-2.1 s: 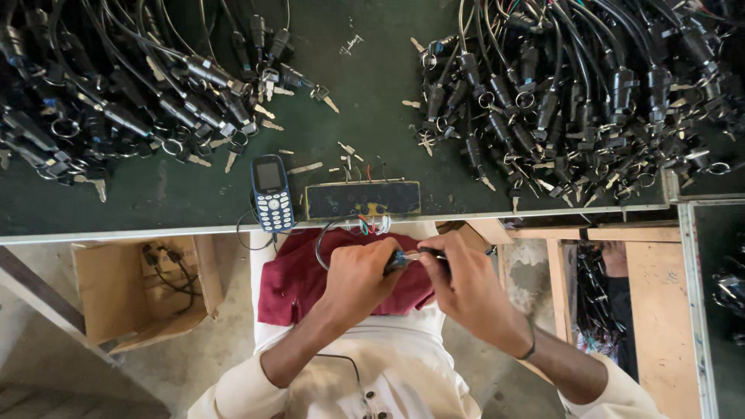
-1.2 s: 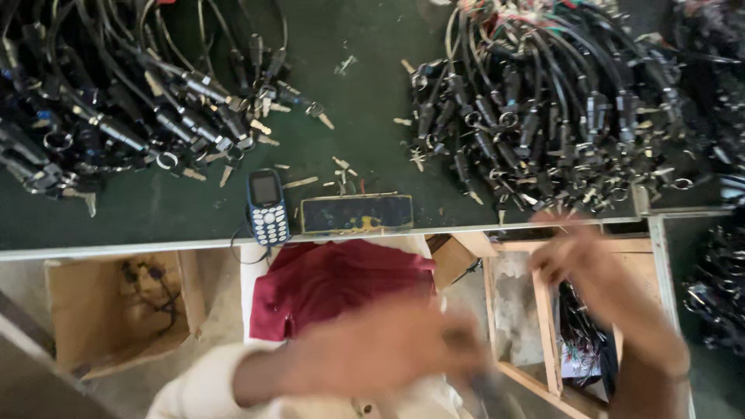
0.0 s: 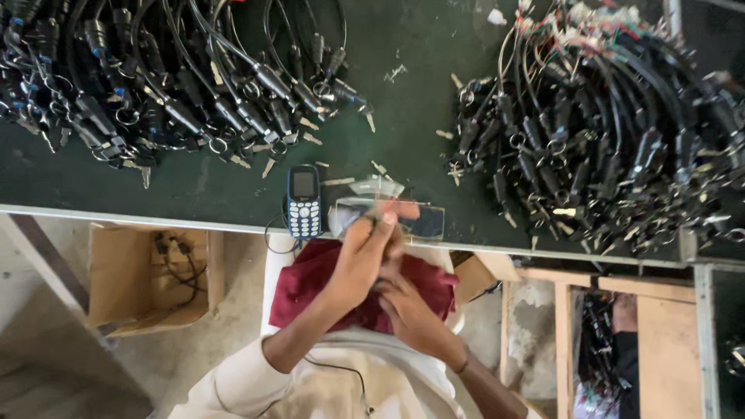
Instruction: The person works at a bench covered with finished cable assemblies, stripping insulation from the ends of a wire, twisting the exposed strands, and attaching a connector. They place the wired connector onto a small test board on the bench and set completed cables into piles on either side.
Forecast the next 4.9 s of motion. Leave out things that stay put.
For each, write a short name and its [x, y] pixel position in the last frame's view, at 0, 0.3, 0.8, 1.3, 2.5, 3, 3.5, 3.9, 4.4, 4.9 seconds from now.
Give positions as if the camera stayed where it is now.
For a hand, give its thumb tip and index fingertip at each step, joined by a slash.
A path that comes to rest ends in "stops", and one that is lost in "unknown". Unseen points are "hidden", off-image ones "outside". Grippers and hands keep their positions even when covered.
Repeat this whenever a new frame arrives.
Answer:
black ignition switch cable with keys: [372, 227] [405, 263] [379, 269] [388, 289] [378, 303] stops
left hand: [396, 222]/[412, 212] [406, 262]/[415, 272] [386, 259]/[397, 267] [399, 273]/[407, 281] [389, 276]/[396, 287] [390, 257]/[388, 270] [391, 258]/[384, 267] [390, 255]/[385, 261] [380, 245]/[373, 257] [378, 256]/[371, 267]
right hand: [384, 283]/[375, 280] [429, 250]/[423, 233] [431, 252]/[416, 247] [409, 253]/[397, 249] [419, 287]/[406, 270] [426, 272]/[420, 273] [408, 272]/[405, 286] [402, 255]/[401, 272] [392, 256]/[386, 263] [394, 252]/[387, 254]

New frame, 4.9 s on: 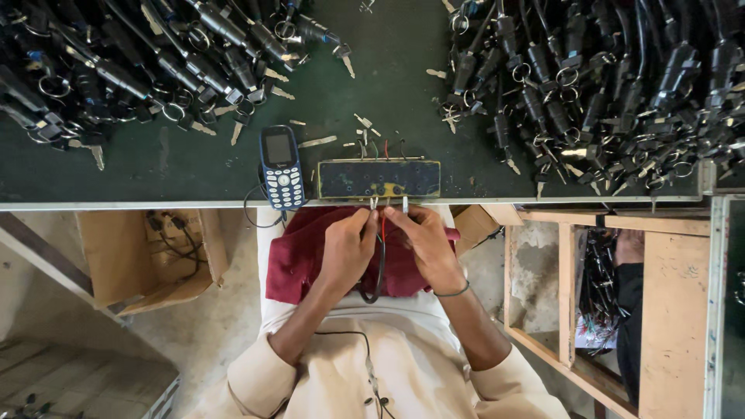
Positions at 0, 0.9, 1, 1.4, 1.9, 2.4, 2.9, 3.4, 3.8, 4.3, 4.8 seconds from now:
black ignition switch cable with keys: [378, 265] [374, 265] [374, 264] [378, 259] [380, 254] [376, 270] [390, 272] [388, 262] [393, 262] [383, 255] [395, 251]
left hand: [375, 216]/[369, 228] [367, 216]/[360, 230] [367, 215]/[361, 228] [367, 204]/[379, 214] [368, 198]/[386, 206] [339, 263]/[342, 243] [295, 272]/[298, 267] [300, 272]/[308, 251] [318, 227]/[325, 211] [391, 292]/[406, 254] [415, 271]/[400, 259]
right hand: [392, 210]/[385, 213] [391, 211]/[386, 213] [389, 211]/[384, 212] [412, 244]/[395, 235] [421, 266]/[405, 251] [393, 284]/[384, 266] [415, 279]/[403, 263] [412, 272]/[403, 250] [415, 271]/[407, 250] [424, 269]/[412, 249] [442, 262]/[437, 250]

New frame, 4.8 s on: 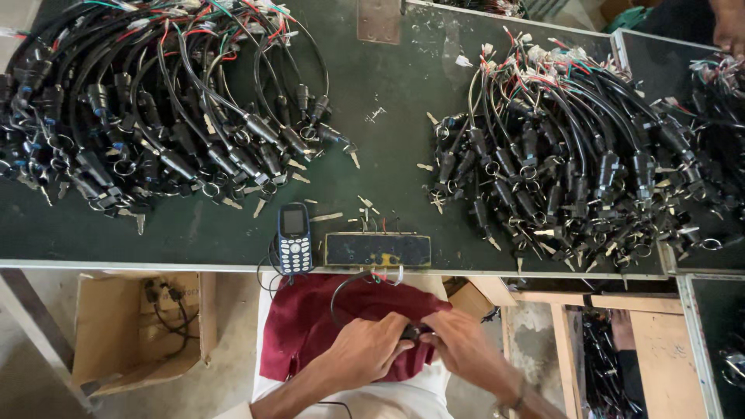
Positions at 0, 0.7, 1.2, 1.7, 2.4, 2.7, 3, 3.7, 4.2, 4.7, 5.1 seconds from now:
black ignition switch cable with keys: [390, 324] [380, 314] [384, 319] [441, 373] [367, 187] [273, 132] stops
black ignition switch cable with keys: hidden hidden hidden hidden hidden hidden hidden [463, 189] [409, 283] [369, 299] [371, 319]
left hand: [410, 345]/[395, 332] [408, 334]/[403, 310] [407, 340]/[404, 320] [452, 410]/[456, 375] [348, 199]/[362, 172] [259, 191]/[271, 152] [319, 368]/[349, 343] [378, 286]/[381, 251] [398, 296]/[407, 295] [377, 294]/[389, 301] [390, 333]/[391, 355]
right hand: [436, 337]/[432, 325] [438, 289]/[434, 266] [412, 312]/[413, 286] [556, 302]/[536, 285] [415, 335]/[417, 305] [433, 371]/[435, 335] [521, 243]/[516, 238] [441, 262]/[439, 255] [436, 272]/[423, 262] [417, 289]/[406, 284] [396, 315]/[375, 311]

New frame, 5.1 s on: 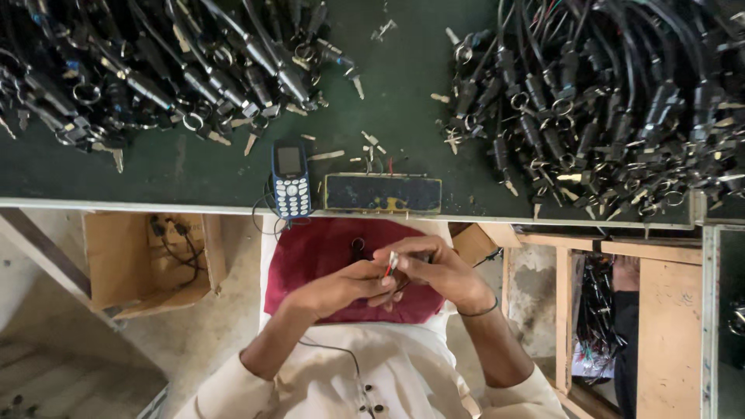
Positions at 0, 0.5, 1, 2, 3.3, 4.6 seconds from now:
black ignition switch cable with keys: [375, 263] [366, 272] [372, 259] [372, 261] [380, 250] [383, 250]
left hand: [393, 278]/[393, 297] [370, 299]/[363, 327] [385, 262]/[385, 258] [374, 273]/[383, 268] [380, 229]/[375, 238] [382, 228]/[378, 232]
right hand: [400, 261]/[379, 256] [390, 287]/[377, 284] [397, 247]/[391, 247] [390, 258]/[388, 259] [417, 241]/[404, 249] [401, 230]/[395, 249]

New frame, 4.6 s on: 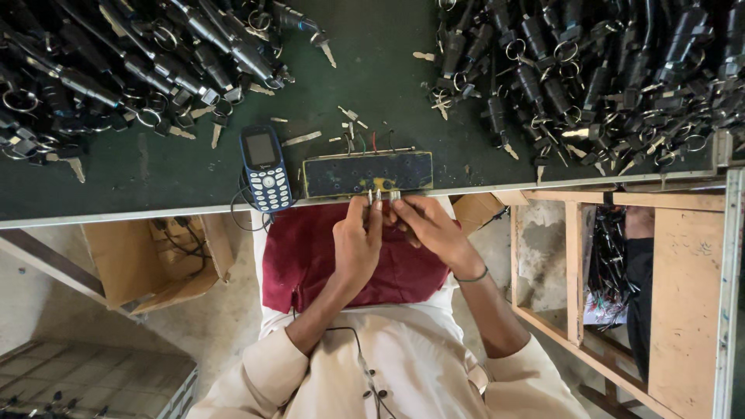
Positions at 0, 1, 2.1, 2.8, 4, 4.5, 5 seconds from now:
black ignition switch cable with keys: [382, 227] [381, 227] [375, 240] [366, 246] [393, 246] [391, 244] [389, 233]
left hand: [379, 205]/[375, 209] [379, 204]/[374, 210] [370, 207]/[369, 212] [358, 201]/[355, 217] [398, 270]/[403, 234] [408, 266]/[401, 243] [410, 252]/[404, 235]
right hand: [399, 204]/[395, 224] [397, 206]/[392, 222] [388, 204]/[385, 211] [387, 204]/[384, 210] [420, 262]/[413, 250] [428, 257]/[428, 247] [508, 233]/[500, 231]

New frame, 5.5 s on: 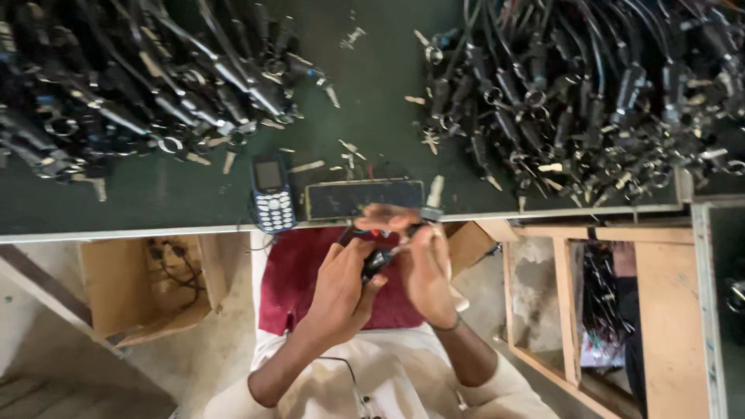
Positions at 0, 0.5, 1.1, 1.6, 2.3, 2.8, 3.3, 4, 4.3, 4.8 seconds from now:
black ignition switch cable with keys: [372, 261] [378, 252] [415, 299] [343, 253] [174, 59] stops
black ignition switch cable with keys: hidden hidden hidden hidden [613, 44] [645, 17] outside [375, 240] [362, 264] [381, 282]
left hand: [387, 277]/[378, 250] [385, 267]/[383, 241] [411, 328]/[427, 310] [342, 235]/[352, 212] [332, 241]/[345, 215] [388, 297]/[399, 290] [388, 297]/[399, 291] [362, 235]/[378, 226] [359, 234]/[372, 236] [384, 259]/[383, 271]
right hand: [431, 238]/[402, 231] [405, 241]/[383, 243] [539, 225]/[511, 207] [575, 230]/[549, 222] [578, 31]/[597, 30] outside outside [410, 237]/[397, 217] [405, 230]/[389, 229] [386, 240]/[380, 242]

